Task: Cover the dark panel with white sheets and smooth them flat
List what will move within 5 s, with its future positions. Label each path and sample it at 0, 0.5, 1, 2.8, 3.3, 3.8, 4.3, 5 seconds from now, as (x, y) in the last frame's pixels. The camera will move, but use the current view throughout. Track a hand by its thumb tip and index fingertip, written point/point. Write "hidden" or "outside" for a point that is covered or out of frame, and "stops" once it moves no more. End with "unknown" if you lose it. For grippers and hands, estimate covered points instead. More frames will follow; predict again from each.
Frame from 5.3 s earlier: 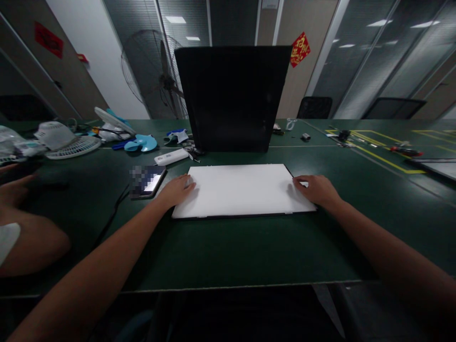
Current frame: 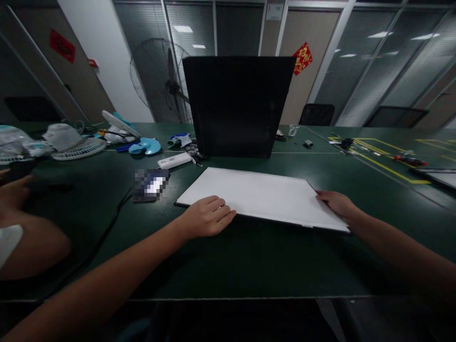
dark flat display panel: (260, 218) (329, 263) (368, 239) (259, 187) stops
matte white sheet: (259, 195) (337, 229) (380, 213) (368, 187) (363, 186) (365, 186) (365, 186) hidden
left hand: (230, 216)/(235, 216) (277, 218)/(276, 220) (326, 204)/(334, 205) (246, 222)/(249, 202) unknown

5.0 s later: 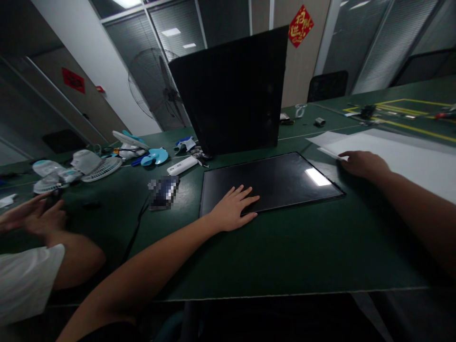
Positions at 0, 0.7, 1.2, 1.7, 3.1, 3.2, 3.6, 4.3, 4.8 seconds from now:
matte white sheet: hidden hidden (400, 157) (335, 167) (259, 183) stops
translucent white sheet: hidden hidden hidden (403, 163) (403, 163) (403, 163) (403, 163) (411, 163) (414, 166)

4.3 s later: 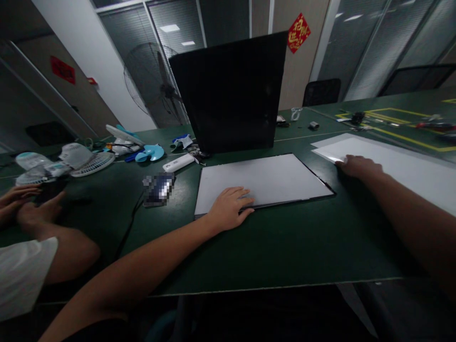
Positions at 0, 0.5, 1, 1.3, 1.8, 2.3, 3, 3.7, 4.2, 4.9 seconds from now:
matte white sheet: (254, 182) (254, 182) (254, 182) (254, 182) (213, 182) (201, 194) hidden hidden hidden hidden
translucent white sheet: (393, 166) (396, 169) (345, 173) (303, 172) (283, 174) (267, 176) (248, 179) stops
left hand: (252, 210)/(254, 201) (249, 209)/(253, 200) (250, 209)/(253, 201) (250, 209)/(253, 202) (249, 206)/(254, 197) (240, 203)/(249, 199) (232, 203)/(233, 200) (246, 206)/(236, 200) (245, 206)/(241, 198) (245, 205)/(237, 199)
right hand: (335, 160)/(347, 158) (343, 159)/(343, 154) (301, 167)/(298, 165) (281, 194)/(277, 194) (282, 190)/(274, 187) (282, 194)/(274, 189) (294, 178)/(288, 174) (295, 172)/(292, 169) (296, 171)/(295, 167) (294, 175)/(289, 173)

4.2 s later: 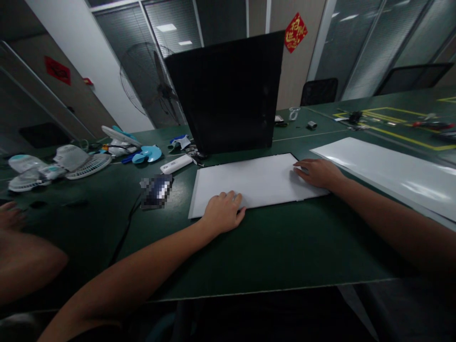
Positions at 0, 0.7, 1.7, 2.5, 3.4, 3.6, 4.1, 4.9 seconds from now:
translucent white sheet: (251, 181) (250, 181) (214, 181) stops
glossy white sheet: (391, 169) (391, 169) (391, 169) (394, 175) (297, 173) (294, 172) (279, 178) (263, 179)
left hand: (244, 208)/(240, 199) (244, 207)/(235, 201) (243, 208)/(239, 203) (244, 208)/(240, 202) (244, 207)/(237, 204) (245, 207)/(238, 205) (247, 207)/(238, 186) (248, 210)/(244, 192)
right hand: (295, 171)/(294, 167) (293, 175)/(287, 173) (310, 162)/(310, 157) (331, 159)/(339, 157) (272, 195)/(265, 186) (274, 195)/(264, 187) (306, 167)/(316, 169) (299, 164)/(307, 161)

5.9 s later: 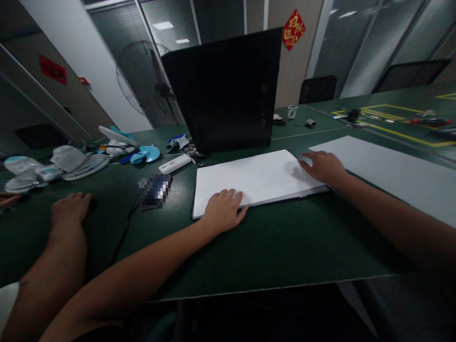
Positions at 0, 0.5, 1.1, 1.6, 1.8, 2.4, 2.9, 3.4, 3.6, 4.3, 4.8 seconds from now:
glossy white sheet: (250, 178) (214, 180) (214, 180) (214, 180) (214, 180) (214, 180) hidden hidden hidden hidden hidden
matte white sheet: (390, 169) (390, 169) (335, 168) (295, 170) (292, 170) (281, 174) (253, 179) stops
left hand: (246, 207)/(241, 196) (246, 207)/(242, 196) (246, 207)/(242, 197) (246, 207)/(241, 196) (245, 206)/(238, 199) (246, 207)/(242, 207) (250, 212)/(248, 201) (247, 208)/(239, 203) (246, 207)/(237, 203) (239, 198)/(226, 185) unknown
right hand: (300, 162)/(303, 156) (325, 159)/(338, 156) (298, 166)/(300, 165) (276, 192)/(274, 191) (276, 196)/(271, 193) (317, 160)/(327, 163) (299, 162)/(302, 161) (303, 164)/(304, 161) (300, 165)/(299, 162) (301, 164)/(302, 162) (297, 166)/(301, 166)

